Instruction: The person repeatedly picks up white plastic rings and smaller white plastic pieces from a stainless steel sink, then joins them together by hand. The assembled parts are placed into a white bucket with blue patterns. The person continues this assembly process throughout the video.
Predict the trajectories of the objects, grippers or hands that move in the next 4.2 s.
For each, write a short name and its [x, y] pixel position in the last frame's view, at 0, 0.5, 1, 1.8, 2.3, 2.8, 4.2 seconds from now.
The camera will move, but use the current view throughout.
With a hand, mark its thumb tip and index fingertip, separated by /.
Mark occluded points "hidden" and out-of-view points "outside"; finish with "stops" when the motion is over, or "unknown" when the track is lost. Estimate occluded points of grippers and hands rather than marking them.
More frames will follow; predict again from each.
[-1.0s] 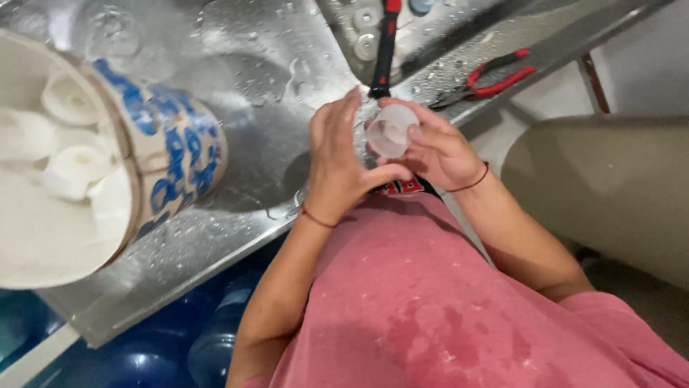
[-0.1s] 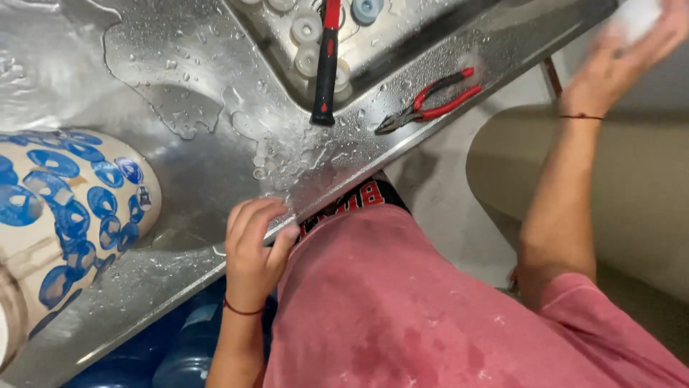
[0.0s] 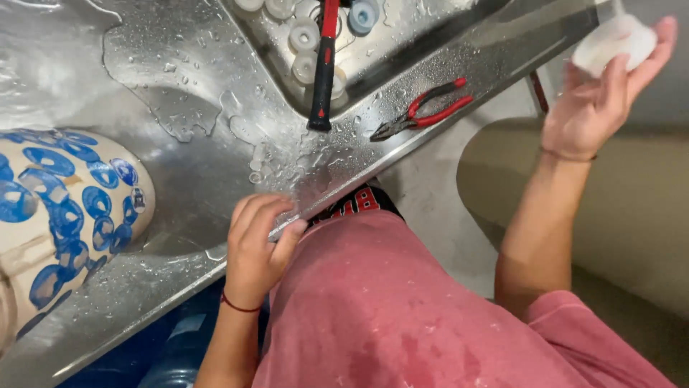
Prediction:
white plastic ring cap: [614, 45] [335, 188] outside hidden hidden hidden hidden
white plastic ring cap: hidden hidden [220, 85] [282, 76] [299, 73] [190, 244] [251, 173]
left hand: [306, 219]/[295, 204] [333, 247]/[268, 207] outside [396, 183]/[378, 161] [344, 126]/[285, 89] [203, 232]/[195, 242] [283, 177]/[233, 157]
right hand: [613, 53]/[661, 27] [369, 192]/[330, 140] [356, 231]/[281, 168] outside [334, 82]/[330, 80] [257, 172]/[248, 163] [309, 172]/[300, 137]

